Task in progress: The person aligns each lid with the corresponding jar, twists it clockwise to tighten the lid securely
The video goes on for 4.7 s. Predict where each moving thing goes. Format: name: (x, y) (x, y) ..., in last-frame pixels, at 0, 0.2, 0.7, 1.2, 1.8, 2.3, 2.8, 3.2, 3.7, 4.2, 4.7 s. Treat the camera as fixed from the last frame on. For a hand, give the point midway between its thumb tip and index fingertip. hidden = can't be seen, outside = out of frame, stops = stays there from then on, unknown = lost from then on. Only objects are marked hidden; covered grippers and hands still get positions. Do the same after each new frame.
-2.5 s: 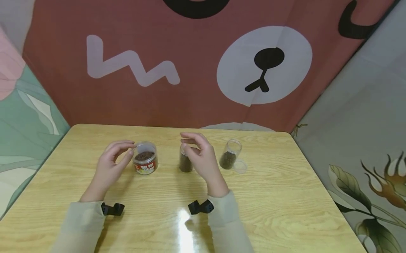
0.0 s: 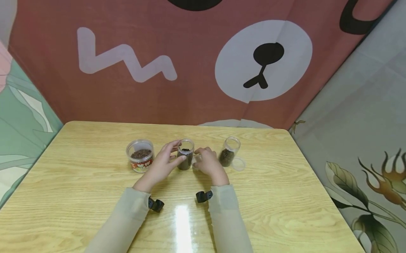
translucent round plastic lid: (197, 160) (197, 161) (197, 160) (197, 159) (198, 155) (199, 148) (201, 143) (200, 140) (198, 139) (196, 140) (188, 143)
slim clear jar with dark contents: (185, 155) (185, 155) (185, 155) (185, 156) (184, 158) (184, 160) (183, 160) (182, 161) stops
left hand: (185, 148) (185, 148) (185, 148) (185, 150) (184, 151) (183, 153) (183, 154) (182, 155) (182, 156) (181, 158) (180, 161)
right hand: (195, 159) (195, 160) (194, 161) (195, 158) (197, 151) (198, 143) (202, 139) (200, 136) (198, 138) (198, 141) (192, 149)

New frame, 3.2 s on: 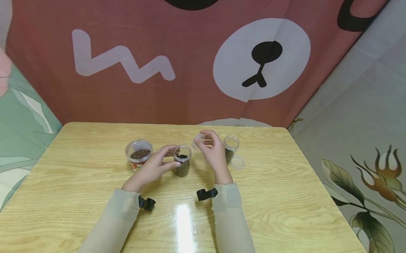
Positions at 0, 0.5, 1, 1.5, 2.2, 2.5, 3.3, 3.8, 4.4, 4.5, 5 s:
translucent round plastic lid: (199, 140) (198, 139) (195, 140) (187, 144) (185, 148) (184, 150) stops
right hand: (199, 136) (198, 139) (198, 141) (192, 149) (187, 152) (185, 154) unknown

